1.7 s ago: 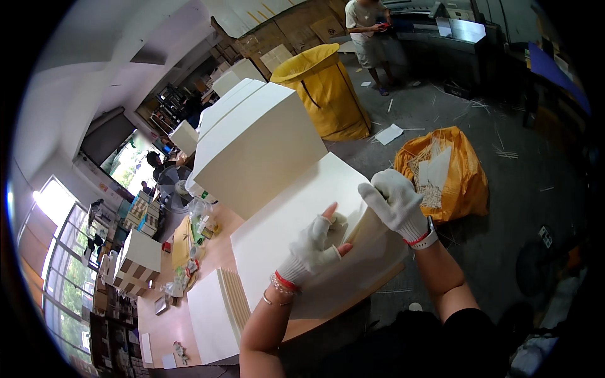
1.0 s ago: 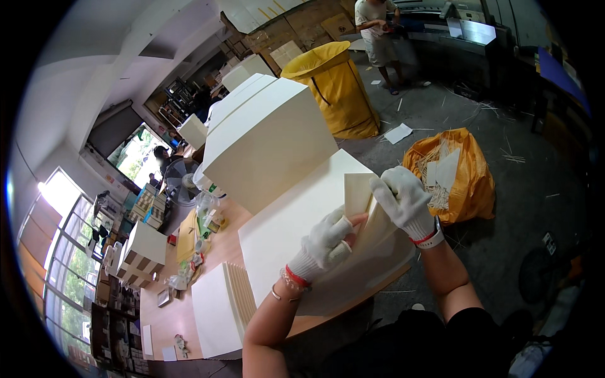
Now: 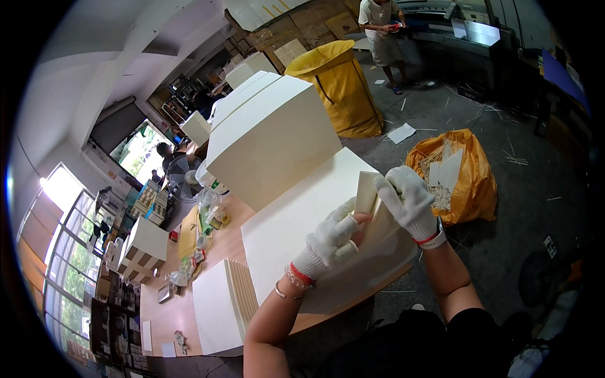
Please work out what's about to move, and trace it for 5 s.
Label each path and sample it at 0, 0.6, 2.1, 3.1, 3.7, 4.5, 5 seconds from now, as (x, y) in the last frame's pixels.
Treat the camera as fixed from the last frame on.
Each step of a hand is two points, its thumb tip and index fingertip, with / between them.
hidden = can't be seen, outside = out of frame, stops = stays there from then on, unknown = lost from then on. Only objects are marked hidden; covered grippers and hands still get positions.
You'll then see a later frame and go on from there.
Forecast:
batch of white paper sheets: (309, 210) (309, 209) (309, 209) (307, 212) (185, 237) (161, 247) (228, 305)
left hand: (362, 241)/(370, 214) (356, 238)/(368, 214) (364, 240)/(367, 222) (363, 218)/(363, 194) (164, 266)/(150, 260) (176, 286)/(155, 278) (208, 296)/(196, 290)
right hand: (383, 189)/(384, 184) (382, 189)/(382, 183) (385, 188)/(381, 181) (381, 222)/(376, 212) (279, 302)/(275, 289) (236, 317)/(226, 295) (247, 316)/(245, 306)

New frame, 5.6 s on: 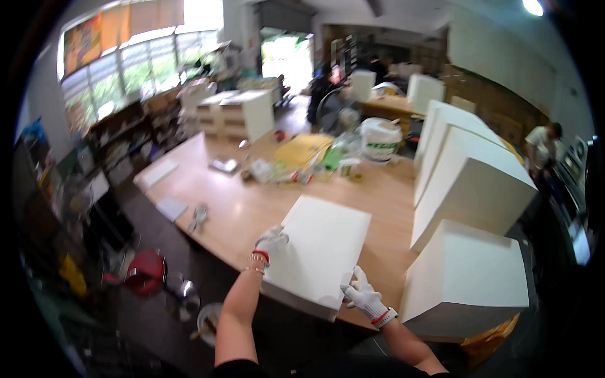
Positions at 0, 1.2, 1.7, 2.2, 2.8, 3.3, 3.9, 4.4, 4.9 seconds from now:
left hand: (286, 237)/(283, 227) (257, 275)/(262, 268) (276, 251)/(274, 240) (474, 308)/(490, 295) (493, 297)/(496, 293) (495, 305)/(498, 292) (496, 303)/(509, 290) stops
right hand: (340, 287)/(349, 276) (337, 311)/(347, 292) (403, 337)/(401, 334) (519, 302)/(516, 307) (527, 278)/(525, 284) (528, 283)/(530, 278) (532, 283)/(533, 282) (532, 282)/(530, 285) (530, 281)/(528, 288)

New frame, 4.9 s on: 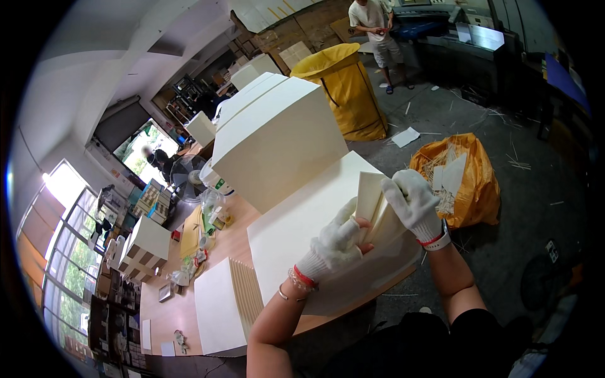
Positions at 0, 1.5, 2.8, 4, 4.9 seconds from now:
batch of white paper sheets: (313, 213) (313, 212) (315, 212) (208, 201) (176, 253)
left hand: (366, 244)/(370, 220) (358, 243)/(368, 217) (369, 243)/(372, 224) (199, 242)/(166, 227) (194, 285)/(167, 278)
right hand: (382, 192)/(395, 194) (389, 188)/(391, 190) (392, 191)/(390, 186) (317, 268)/(307, 256) (247, 317)/(242, 299)

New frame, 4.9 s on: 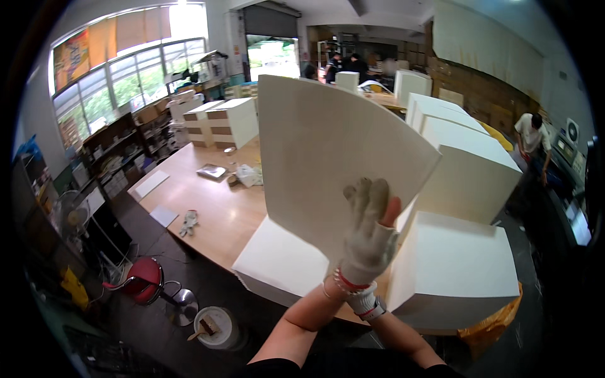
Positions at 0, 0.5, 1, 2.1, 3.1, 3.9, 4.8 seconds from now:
batch of white paper sheets: (336, 165) (292, 243) (295, 245) (292, 245) (307, 240) stops
batch of white paper sheets: (463, 257) (463, 257) (463, 257) (463, 257) (465, 256) (466, 246) (469, 245)
left hand: (392, 220)/(392, 193) (263, 229)/(252, 225) (255, 240)/(248, 235) (235, 272)/(235, 267) (480, 292)/(486, 285) (477, 285)/(480, 280) (482, 290)/(492, 275)
right hand: (338, 275)/(340, 255) (301, 271)/(313, 267) (309, 279)/(323, 269) (309, 306)/(315, 288) (514, 284)/(515, 286) (511, 269)/(517, 261) (515, 270)/(517, 268)

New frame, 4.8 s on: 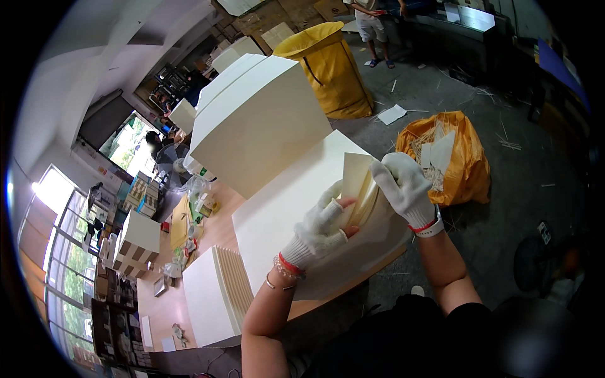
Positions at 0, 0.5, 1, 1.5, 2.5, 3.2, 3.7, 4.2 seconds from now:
batch of white paper sheets: (301, 197) (300, 196) (300, 196) (299, 197) (299, 196) (298, 197) (301, 196) (311, 206)
left hand: (354, 228)/(351, 204) (351, 225)/(355, 203) (355, 227)/(360, 201) (357, 230)/(358, 206) (357, 228)/(362, 206) (348, 224)/(358, 204) (358, 230)/(359, 210) (367, 219)/(363, 197)
right hand: (377, 174)/(380, 169) (378, 174)/(378, 164) (380, 175)/(375, 163) (380, 174)/(376, 164) (380, 168)/(379, 169) (381, 174)/(376, 164) (382, 174)/(377, 162) (374, 218)/(371, 206)

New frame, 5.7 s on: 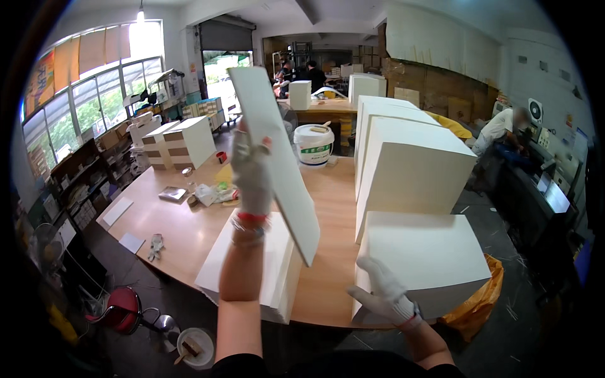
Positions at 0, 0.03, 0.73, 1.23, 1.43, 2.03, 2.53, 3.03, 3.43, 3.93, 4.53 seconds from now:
batch of white paper sheets: (282, 165) (283, 169) (255, 254) (262, 253) (263, 254) (257, 255) (256, 256) (255, 257) (259, 251) stops
batch of white paper sheets: (425, 250) (425, 250) (425, 250) (425, 250) (425, 250) (425, 250) (425, 250) (425, 250) (425, 250) (430, 246) (432, 236)
left hand: (260, 138)/(247, 115) (268, 149)/(254, 124) (252, 237)/(242, 225) (233, 240)/(229, 234) (223, 260)/(220, 253) (204, 289)/(208, 282) (205, 290)/(207, 287) (205, 290)/(203, 282) (246, 264)/(246, 250) (447, 281)/(450, 275) (448, 282)/(445, 269)
right hand: (357, 293)/(364, 266) (344, 288)/(354, 259) (277, 278)/(280, 266) (278, 278)/(293, 269) (281, 305)/(292, 283) (282, 313)/(285, 293) (281, 312)/(283, 293) (281, 315)/(283, 296) (457, 276)/(455, 270) (482, 261)/(484, 267) (480, 255)/(484, 245)

